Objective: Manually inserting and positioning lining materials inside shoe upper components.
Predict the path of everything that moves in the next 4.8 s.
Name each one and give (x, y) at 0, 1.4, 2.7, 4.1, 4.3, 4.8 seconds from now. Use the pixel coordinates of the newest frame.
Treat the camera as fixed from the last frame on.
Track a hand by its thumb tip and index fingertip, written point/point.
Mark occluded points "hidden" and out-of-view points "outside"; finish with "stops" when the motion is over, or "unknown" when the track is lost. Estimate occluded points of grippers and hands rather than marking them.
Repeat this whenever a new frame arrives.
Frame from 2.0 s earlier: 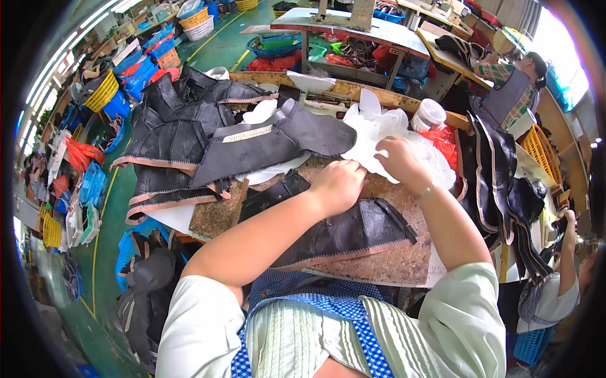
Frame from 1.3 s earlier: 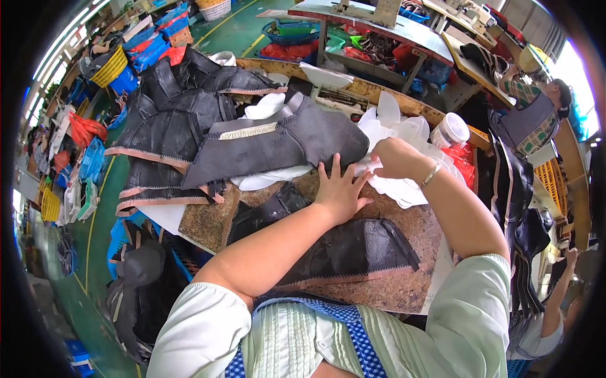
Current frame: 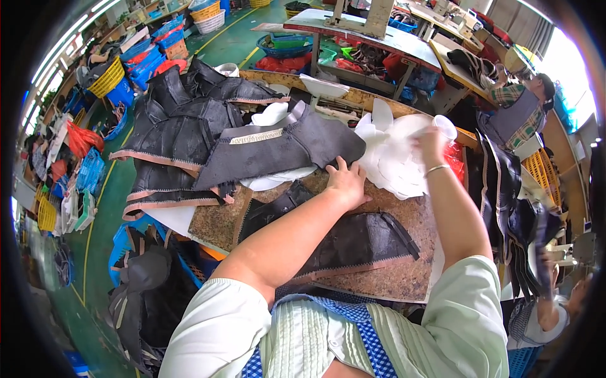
black leather shoe upper with tan trim: (336, 241) (336, 241) (282, 241) (310, 255) stops
gray-backed black fur lining: (279, 148) (279, 148) (279, 148) (275, 151) (268, 140) (201, 123)
small white half-oval stiffener: (442, 129) (355, 266) (345, 268) (344, 258) (334, 265) (332, 251)
left hand: (363, 200)/(352, 168) (335, 275)/(336, 260) (334, 275)/(333, 273) (248, 174)/(240, 134) (249, 136)/(240, 124) (216, 152)/(208, 140)
right hand: (414, 130)/(411, 134) (369, 252)/(367, 249) (354, 276)/(356, 271) (367, 260)/(367, 254) (339, 248)/(337, 225) (286, 162)/(289, 163)

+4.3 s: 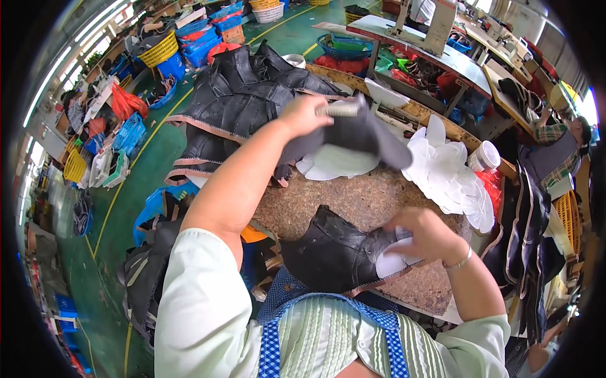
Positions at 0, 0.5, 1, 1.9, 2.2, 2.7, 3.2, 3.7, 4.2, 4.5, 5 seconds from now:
black leather shoe upper with tan trim: (350, 253) (354, 253) (354, 253) (368, 213) (366, 210) (361, 216) (361, 221) (360, 215) (357, 221) (397, 251) (388, 280)
gray-backed black fur lining: (346, 132) (287, 98) (279, 116) stops
small white half-oval stiffener: (395, 259) (399, 245) (399, 245) (399, 245) (399, 245) (399, 245) (399, 245) (399, 245) (403, 247) hidden hidden
large white crescent stiffener: hidden hidden (398, 109) (349, 241) (343, 236) (310, 244) (318, 250) (318, 250) (311, 247) hidden hidden
left hand: (331, 123)/(324, 109) (297, 127)/(293, 114) (343, 180)/(347, 161) (321, 238)/(325, 233) (326, 224)/(329, 221) (305, 236)/(298, 218) (305, 232)/(292, 193) (304, 231)/(293, 202) (310, 228)/(315, 205) (392, 318)/(405, 304) (400, 237)/(406, 221)
right hand: (390, 250)/(393, 228) (356, 157)/(359, 160) (403, 122)/(401, 124) (382, 245)/(368, 237) (351, 241)/(358, 230) (329, 260)/(333, 250) (367, 261)/(366, 255) (354, 253)/(357, 251) (401, 282)/(405, 271) (410, 238)/(404, 224) (453, 250)/(458, 216)

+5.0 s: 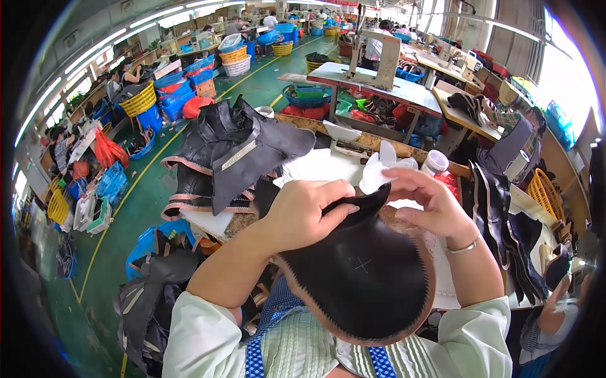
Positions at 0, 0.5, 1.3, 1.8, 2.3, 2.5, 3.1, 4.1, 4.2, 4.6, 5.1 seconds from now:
black leather shoe upper with tan trim: (360, 265) (338, 270) (349, 243) (352, 245) (338, 261) (339, 260) (352, 281) (345, 293) (345, 293) (348, 292) (350, 299)
gray-backed black fur lining: (256, 156) (256, 156) (256, 156) (256, 156) (273, 143) (284, 142) (376, 204) (368, 219) (366, 219) (379, 217) (382, 224)
left hand: (350, 210)/(351, 198) (354, 223)/(356, 212) (299, 221)/(303, 209) (308, 207)/(308, 205) (261, 128)/(260, 134) (272, 118)/(273, 120) (361, 220)/(370, 222) (340, 234)/(345, 247) (344, 246)/(350, 247) (341, 258)/(348, 246) (350, 257)/(363, 240)
right hand: (394, 213)/(388, 187) (386, 207)/(389, 192) (426, 190)/(426, 180) (419, 180)/(418, 181) (378, 229)/(379, 230) (380, 235)/(383, 232) (396, 207)/(400, 201) (402, 220)/(409, 220) (402, 219)/(408, 220) (400, 224)/(409, 222) (401, 237)/(407, 223)

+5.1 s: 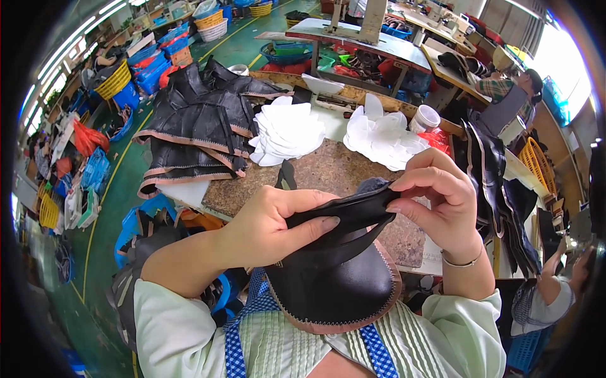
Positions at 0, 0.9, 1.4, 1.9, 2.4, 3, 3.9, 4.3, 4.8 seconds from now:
black leather shoe upper with tan trim: (336, 274) (345, 279) (339, 273) (302, 271) (274, 279) (283, 225) (301, 229) (293, 204) (305, 235)
gray-backed black fur lining: (369, 187) (400, 198) (392, 190) (309, 199) (252, 214) (230, 163) (242, 170) (330, 174) (320, 204)
left hand: (332, 228)/(347, 207) (328, 237)/(343, 216) (325, 233)/(325, 221) (304, 249)/(296, 231) (268, 280)/(262, 249) (275, 212)/(259, 159) (295, 208)/(269, 178) (267, 219)/(273, 194) (247, 217)/(261, 204)
right hand: (393, 204)/(400, 188) (397, 217)/(405, 205) (399, 203)/(409, 191) (355, 216)/(347, 206) (326, 260)/(325, 241) (322, 201)/(326, 188) (329, 198)/(334, 172) (390, 194)/(388, 177) (351, 244)/(361, 225)

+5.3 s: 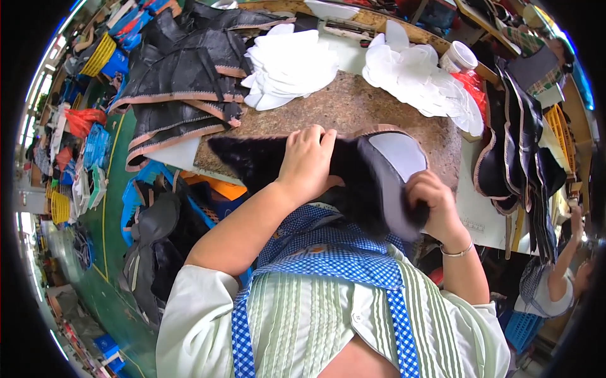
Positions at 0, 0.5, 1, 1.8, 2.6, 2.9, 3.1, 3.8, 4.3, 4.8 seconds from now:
black leather shoe upper with tan trim: (369, 156) (341, 213) (323, 148) (327, 139) (392, 213) (399, 243) (366, 263) (334, 280) (330, 304) (358, 224)
gray-backed black fur lining: (341, 180) (345, 172) (333, 177) (327, 170) (412, 169) (479, 181) (487, 210) (476, 168) (492, 220) (346, 293)
left hand: (337, 180)/(336, 133) (322, 169)/(314, 152) (337, 220)/(362, 211) (341, 236)/(341, 229) (349, 244)/(377, 125) (358, 283)/(394, 216) (345, 286)/(384, 222) (332, 288)/(335, 258) (400, 283)/(413, 248) (388, 103)/(377, 135)
right hand: (413, 205)/(418, 195) (399, 195)/(415, 170) (401, 189)/(409, 168) (379, 224)/(359, 196) (481, 200)/(479, 175) (541, 209)/(563, 145) (532, 250)/(570, 188) (527, 166)/(571, 143) (488, 238)/(515, 238) (460, 249)/(488, 237)

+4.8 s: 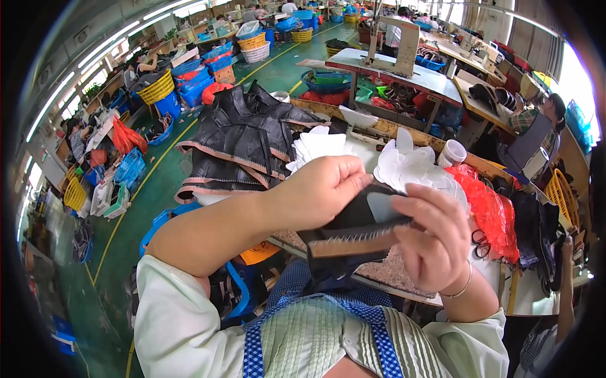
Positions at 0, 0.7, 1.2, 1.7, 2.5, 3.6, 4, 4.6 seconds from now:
black leather shoe upper with tan trim: (346, 232) (359, 237) (364, 230) (364, 240) (378, 235) (358, 216) (379, 167) (378, 197)
gray-backed black fur lining: (336, 274) (386, 203) (362, 199) (368, 213) (358, 211) (346, 187) (356, 193) (355, 216)
left hand: (365, 181)/(360, 197) (333, 265)/(344, 222) (332, 255)/(333, 226) (322, 258)/(329, 241) (301, 264)/(323, 244) (327, 194)/(337, 176) (338, 248)/(339, 241) (363, 261)/(365, 257)
right hand: (398, 244)/(408, 230) (401, 224)/(414, 210) (415, 222)/(431, 210) (417, 236)/(435, 218) (408, 212)/(442, 216) (387, 222)/(394, 208) (392, 243)/(393, 233) (399, 268)/(398, 260)

